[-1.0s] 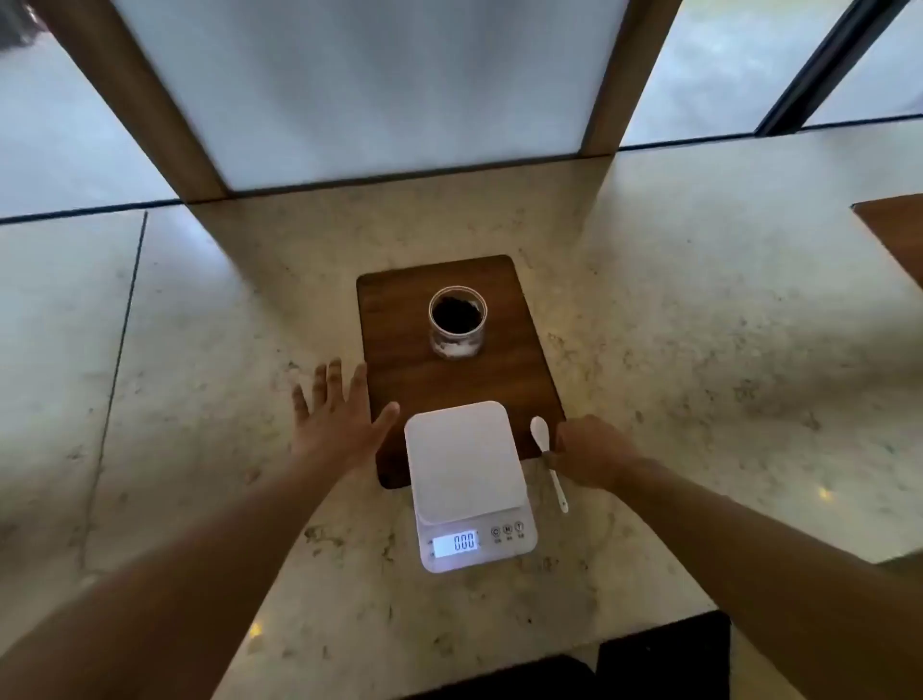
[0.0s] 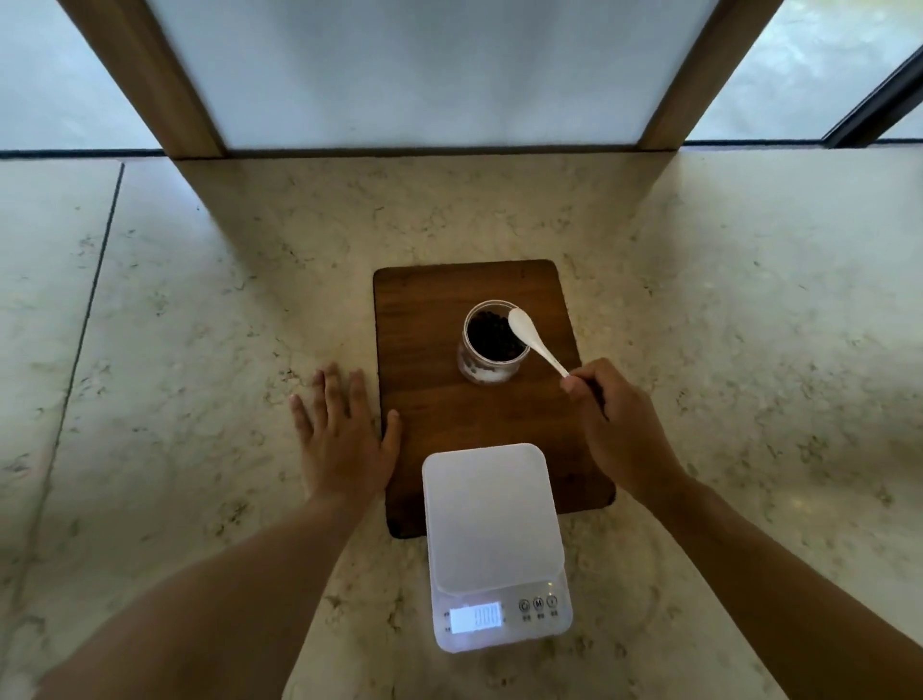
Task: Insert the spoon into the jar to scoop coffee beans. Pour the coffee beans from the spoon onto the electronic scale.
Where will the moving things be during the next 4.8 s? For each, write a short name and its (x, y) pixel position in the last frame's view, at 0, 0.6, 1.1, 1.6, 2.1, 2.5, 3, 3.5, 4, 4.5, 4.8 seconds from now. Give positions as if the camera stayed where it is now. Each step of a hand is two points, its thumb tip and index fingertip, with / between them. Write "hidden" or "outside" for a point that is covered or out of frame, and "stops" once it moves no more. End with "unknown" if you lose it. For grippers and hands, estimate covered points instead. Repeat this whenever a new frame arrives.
white plastic spoon: (542, 348) (535, 332) (537, 329) (527, 327) (519, 338) (519, 340) (522, 339) (526, 336) (533, 398) (529, 495) (531, 504)
spoonful of coffee beans: hidden hidden hidden hidden hidden hidden hidden (488, 328) (496, 395) (492, 496) (494, 507)
left hand: (391, 411)/(351, 375) (390, 413)/(349, 374) (390, 411)/(350, 371) (389, 413)/(350, 372) (390, 412)/(350, 371) (389, 411)/(350, 373) (391, 412)/(350, 373) (391, 412)/(350, 373) (389, 431)/(349, 391) (390, 411)/(349, 372) (389, 413)/(350, 374)
right hand: (568, 377)/(565, 388) (559, 351)/(566, 356) (551, 336)/(565, 339) (550, 324)/(556, 336) (539, 321)/(549, 357) (545, 326)/(537, 353) (556, 327)/(545, 335) (558, 338)/(545, 352) (571, 383)/(571, 421) (564, 481)/(573, 519) (567, 495)/(568, 525)

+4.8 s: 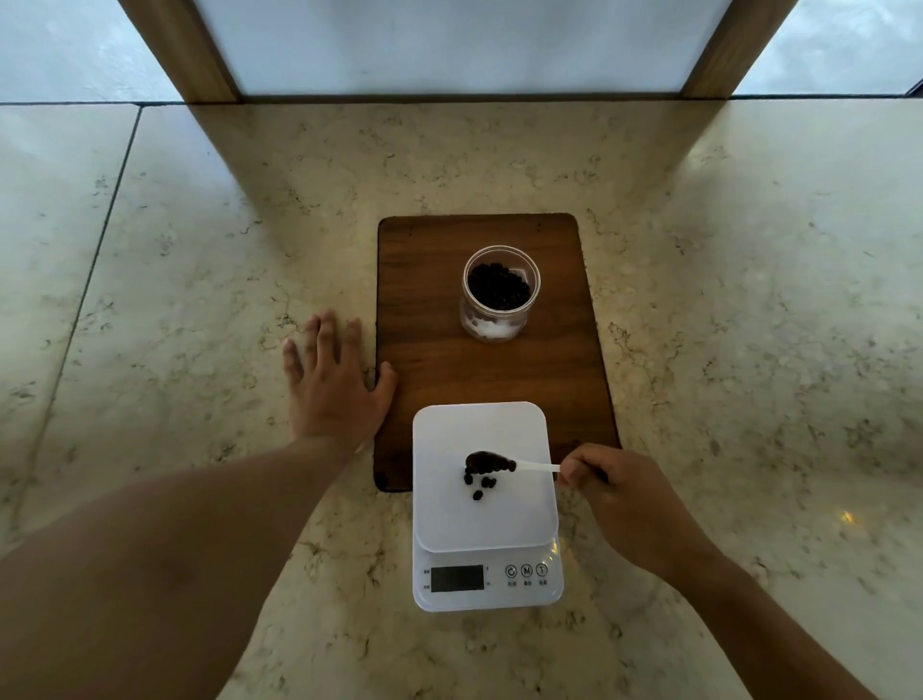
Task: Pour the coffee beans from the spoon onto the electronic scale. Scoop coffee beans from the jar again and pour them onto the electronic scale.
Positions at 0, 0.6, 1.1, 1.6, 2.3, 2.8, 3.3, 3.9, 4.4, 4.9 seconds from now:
white plastic spoon: (526, 466) (539, 347) (534, 262) (526, 283) (525, 289) (524, 285) (536, 284) (529, 438) (529, 437) (545, 398)
spoonful of coffee beans: hidden hidden hidden hidden hidden (488, 275) (499, 273) (487, 436) (491, 453) (491, 453)
right hand: (568, 460)/(565, 491) (594, 361)/(577, 374) (563, 263)/(568, 278) (549, 267)/(556, 286) (557, 282)/(550, 295) (562, 285)/(549, 300) (581, 274)/(572, 310) (570, 424)/(572, 462) (574, 437)/(558, 443) (588, 422)/(571, 426)

